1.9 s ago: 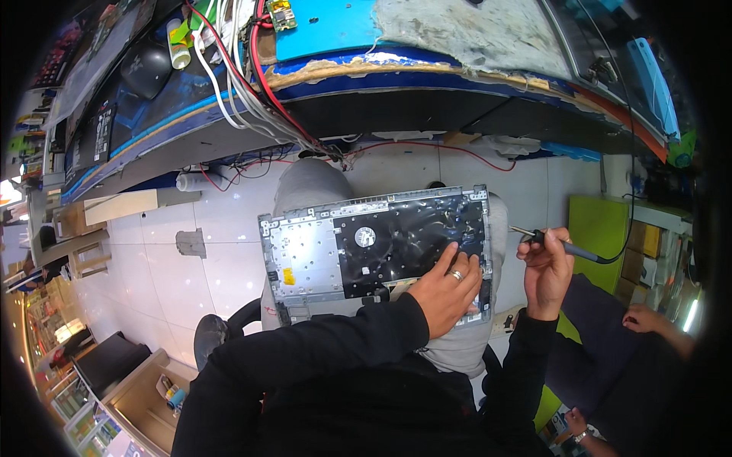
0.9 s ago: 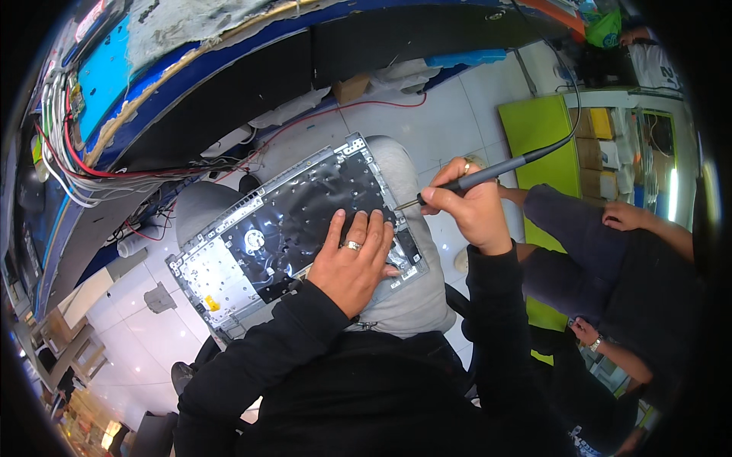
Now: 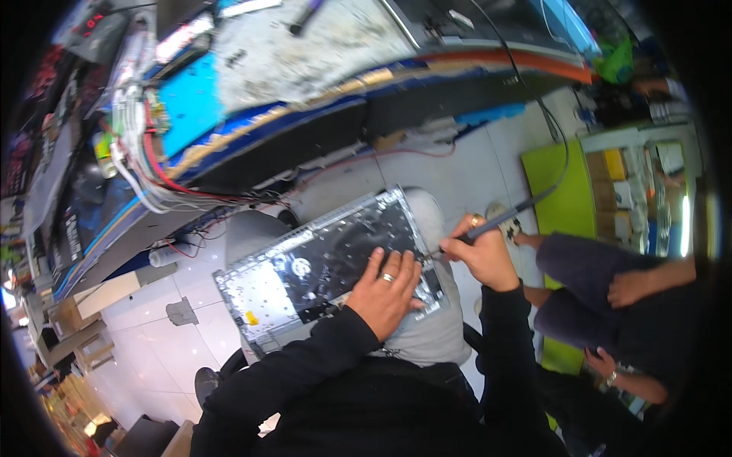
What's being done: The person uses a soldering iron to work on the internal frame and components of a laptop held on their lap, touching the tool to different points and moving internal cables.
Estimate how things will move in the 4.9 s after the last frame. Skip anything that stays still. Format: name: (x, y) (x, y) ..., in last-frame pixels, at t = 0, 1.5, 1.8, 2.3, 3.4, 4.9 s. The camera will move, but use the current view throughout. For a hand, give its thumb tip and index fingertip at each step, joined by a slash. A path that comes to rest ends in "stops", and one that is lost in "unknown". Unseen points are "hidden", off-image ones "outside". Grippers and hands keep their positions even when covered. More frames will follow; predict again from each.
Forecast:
grey soldering iron: (480, 230) (502, 218) (502, 216) (498, 216) stops
right hand: (444, 241)/(455, 241) (498, 212)/(500, 219) (500, 212)/(501, 218) (496, 213)/(496, 220) (489, 214)/(489, 221) (488, 208)/(487, 219)

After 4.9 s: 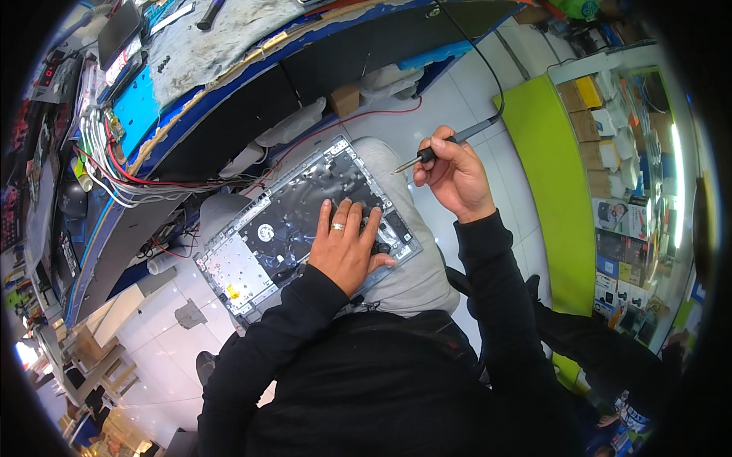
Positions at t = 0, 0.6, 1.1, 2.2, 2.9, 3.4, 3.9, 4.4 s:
grey soldering iron: (446, 143) (447, 144) (444, 146) (444, 146) (497, 108) (483, 91) (481, 91) (445, 143)
laptop keyboard frame: (307, 236) (308, 240) (306, 241) (308, 247) (328, 280) (342, 325) (330, 312) (310, 250)
left hand: (393, 260)/(377, 210) (348, 233)/(346, 205) (336, 276)/(337, 250) (272, 203)/(261, 192) (296, 305)/(282, 292) (338, 374)/(337, 375) (308, 352)/(310, 328) (288, 208)/(279, 199)
right hand: (439, 139)/(440, 151) (439, 138)/(442, 151) (437, 142)/(439, 153) (437, 141)/(440, 155) (510, 93)/(493, 105) (491, 72)/(475, 86) (493, 70)/(477, 86) (445, 135)/(441, 146)

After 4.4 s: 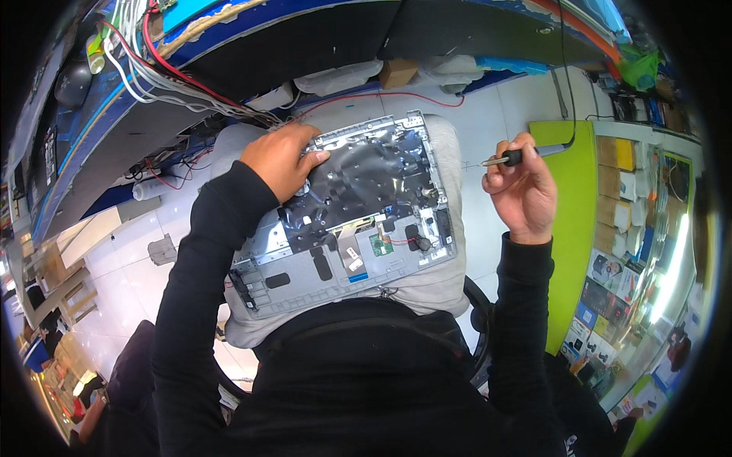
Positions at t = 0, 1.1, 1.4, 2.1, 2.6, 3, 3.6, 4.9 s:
grey soldering iron: (526, 154) (506, 162) (504, 163) (502, 163) (482, 171) (476, 171) (483, 167) (473, 169)
left hand: (328, 162)/(318, 149) (398, 263)/(396, 218) (406, 261)/(399, 214) (412, 261)/(401, 211) (410, 256)/(401, 209) (414, 253)/(401, 203) (411, 256)/(402, 205) (387, 263)/(380, 217)
right hand: (529, 146)/(521, 155) (508, 152)/(497, 161) (507, 155)/(497, 162) (502, 156)/(494, 164) (443, 178)/(452, 179) (437, 178)/(445, 179) (450, 171)/(456, 175) (451, 168)/(454, 172)

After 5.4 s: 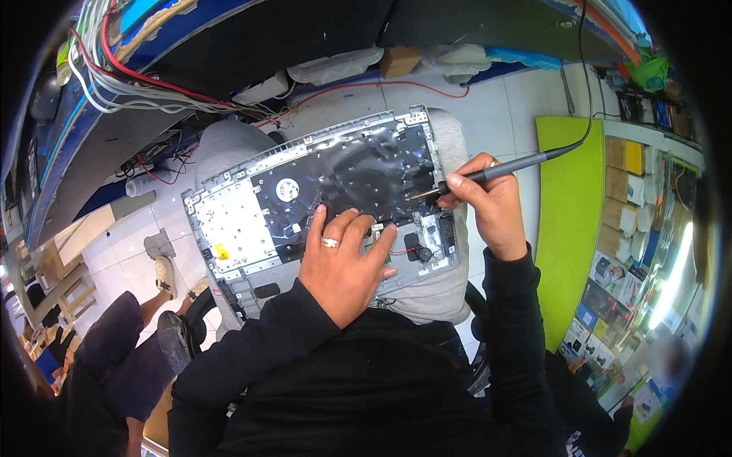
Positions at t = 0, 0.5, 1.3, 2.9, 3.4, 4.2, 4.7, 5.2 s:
grey soldering iron: (480, 176) (475, 179) (466, 190) (468, 188) (464, 191) (463, 189) (481, 184) (487, 184)
left hand: (388, 272)/(391, 230) (382, 250)/(373, 205) (389, 269)/(392, 231) unknown
right hand: (451, 176)/(457, 179) (435, 182)/(444, 184) (411, 208)/(424, 204) (414, 205)/(424, 200) (410, 210)/(421, 203) (409, 207)/(421, 202) (439, 189)/(447, 190) (439, 194)/(447, 195)

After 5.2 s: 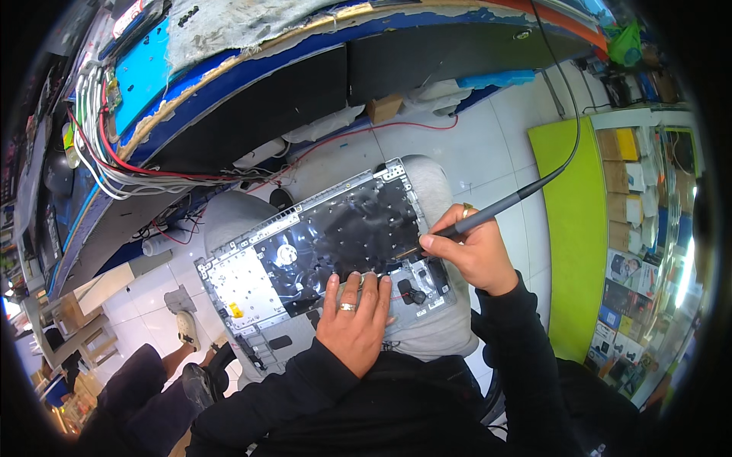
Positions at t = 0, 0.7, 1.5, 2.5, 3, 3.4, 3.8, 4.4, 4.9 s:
grey soldering iron: (469, 222) (470, 223) (469, 222) (469, 224) (478, 214) (487, 208) stops
left hand: (387, 317)/(384, 281) (388, 317)/(384, 280) (388, 316)/(384, 280) (387, 315)/(382, 278) (367, 292)/(377, 265) (359, 275)/(388, 253) (358, 223)/(356, 182) (361, 208)/(348, 204) (361, 201)/(350, 201)
right hand: (423, 241)/(433, 240) (426, 246)/(436, 244) (425, 244)/(435, 242) (421, 249)/(431, 248) (438, 225)/(447, 225) (452, 216)/(459, 218) (459, 211)/(467, 214) stops

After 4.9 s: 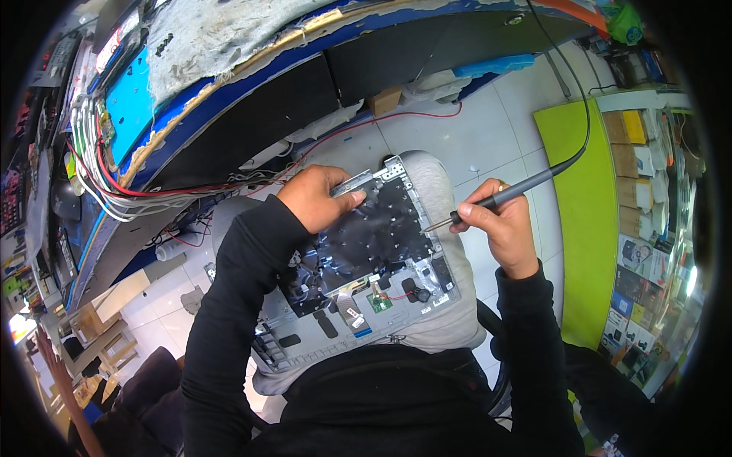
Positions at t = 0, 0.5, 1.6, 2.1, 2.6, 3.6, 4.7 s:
grey soldering iron: (489, 202) (490, 201) (452, 216) (452, 191) stops
left hand: (363, 200)/(352, 200) (364, 198)/(356, 195) (375, 190)/(368, 191) (374, 189)/(369, 188) unknown
right hand: (461, 207)/(469, 210) (456, 203)/(463, 200) (404, 197)/(416, 193) (410, 181)/(414, 187) stops

